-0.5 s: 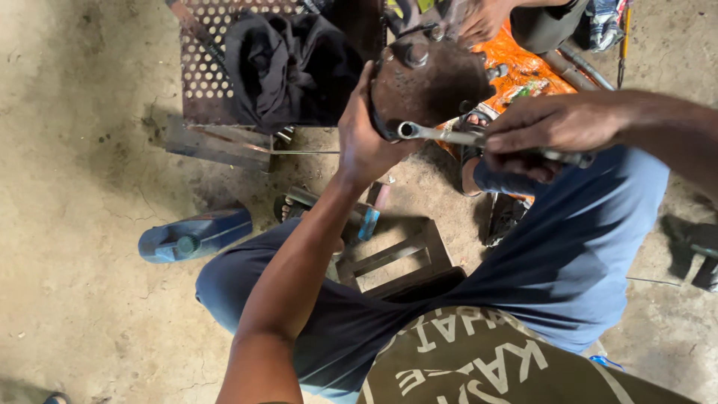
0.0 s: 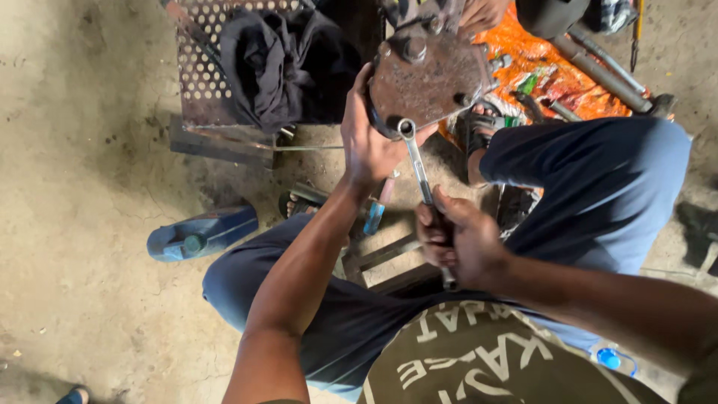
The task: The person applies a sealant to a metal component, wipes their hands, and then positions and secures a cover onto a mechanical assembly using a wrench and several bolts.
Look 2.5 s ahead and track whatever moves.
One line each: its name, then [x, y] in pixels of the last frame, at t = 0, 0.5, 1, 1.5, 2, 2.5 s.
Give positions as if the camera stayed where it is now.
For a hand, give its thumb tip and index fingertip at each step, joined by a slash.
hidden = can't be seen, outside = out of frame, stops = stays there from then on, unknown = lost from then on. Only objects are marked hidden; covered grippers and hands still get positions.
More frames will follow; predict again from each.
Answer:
silver ring wrench: [429, 203] [475, 177] [496, 150] [484, 156] [471, 172] [549, 94]
left hand: [436, 127]/[369, 65] [431, 130]/[373, 62] [435, 131]/[364, 54] [431, 127]/[356, 56] [436, 118]/[370, 51] [438, 126]/[376, 50]
right hand: [443, 188]/[434, 223] [472, 177]/[476, 207] [484, 150]/[497, 178] [492, 155]/[501, 183] [477, 171]/[475, 191] [555, 93]/[560, 94]

